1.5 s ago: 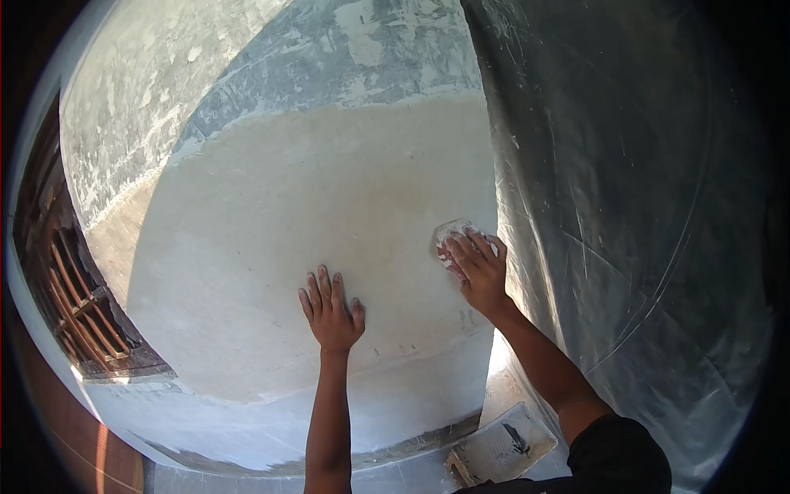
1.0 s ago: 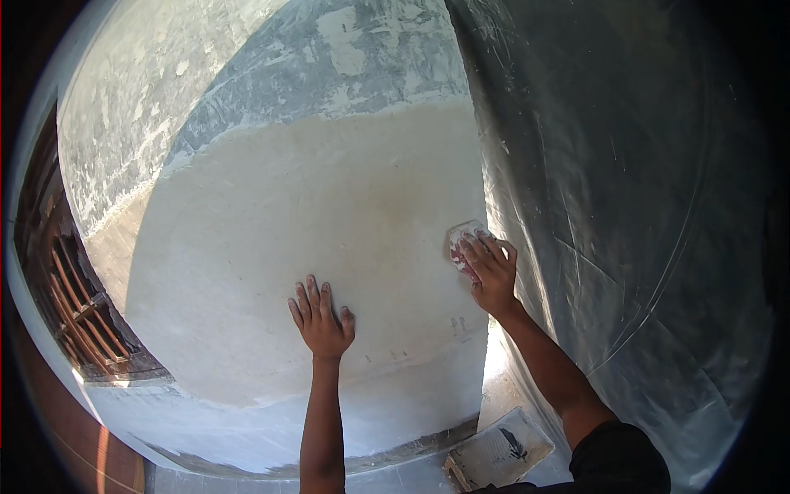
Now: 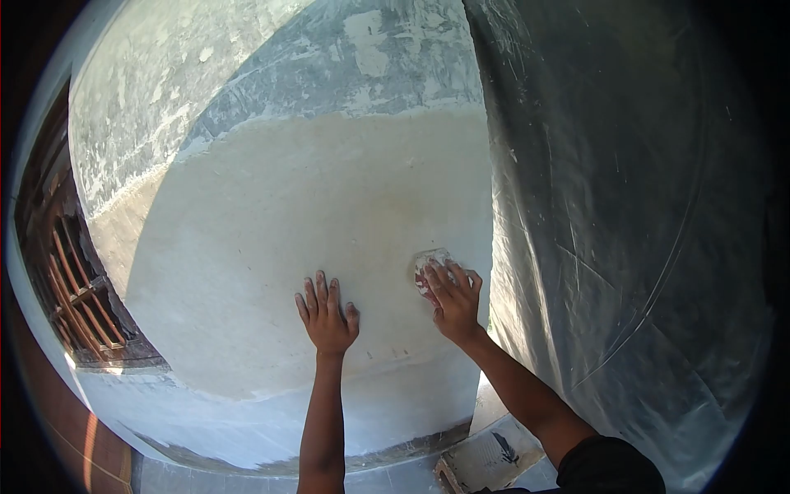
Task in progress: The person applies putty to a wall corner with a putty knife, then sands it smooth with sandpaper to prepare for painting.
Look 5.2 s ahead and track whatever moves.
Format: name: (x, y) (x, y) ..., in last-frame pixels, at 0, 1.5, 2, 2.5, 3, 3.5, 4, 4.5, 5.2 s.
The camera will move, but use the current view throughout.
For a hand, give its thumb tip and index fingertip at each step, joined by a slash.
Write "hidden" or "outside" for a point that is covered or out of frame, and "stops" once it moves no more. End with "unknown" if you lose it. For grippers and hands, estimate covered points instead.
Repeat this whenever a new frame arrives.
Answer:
red putty-covered scraper (putty knife): (431, 272) (410, 267) (396, 263) (399, 217) (384, 169) (444, 358) (511, 443) (510, 442) (501, 449)
left hand: (347, 305)/(331, 279) (345, 308)/(332, 283) (346, 308)/(333, 283) (346, 307)/(333, 284) (347, 307)/(331, 282) (400, 379)/(384, 359) (462, 478)/(449, 472) (467, 477)/(453, 468) (467, 476)/(457, 468)
right hand: (435, 281)/(427, 259) (422, 283)/(410, 250) (408, 279)/(390, 253) (408, 240)/(392, 216) (397, 200)/(378, 168) (450, 373)/(439, 360) (512, 442)/(511, 440) (510, 443)/(509, 438) (502, 451)/(502, 447)

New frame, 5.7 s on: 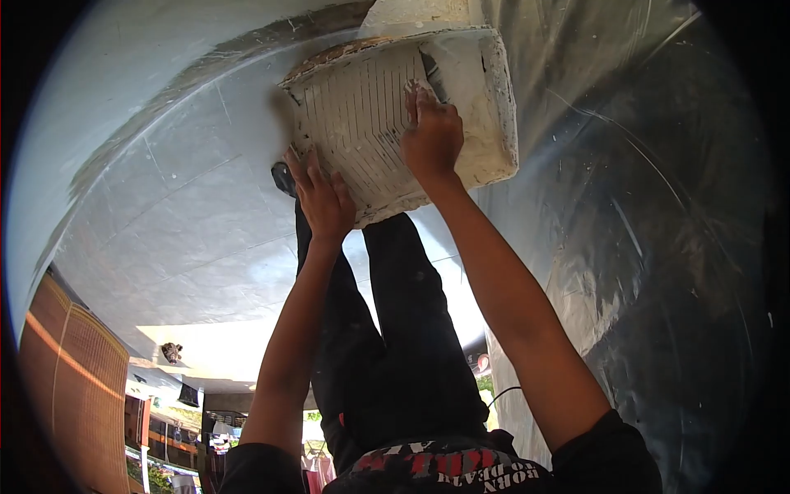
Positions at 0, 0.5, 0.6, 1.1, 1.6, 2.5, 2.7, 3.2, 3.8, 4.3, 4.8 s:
red putty-covered scraper (putty knife): (420, 100) (432, 88) (455, 87) (457, 86) (471, 72) (464, 79) (431, 85) (431, 105) (531, 201) hidden hidden
right hand: (421, 117)/(415, 94) (443, 100)/(438, 78) (462, 95)/(453, 73) (461, 96)/(458, 79) (463, 89)/(458, 75) (461, 93)/(454, 72) (441, 102)/(437, 81) (432, 126)/(437, 103) (575, 212)/(539, 139) unknown

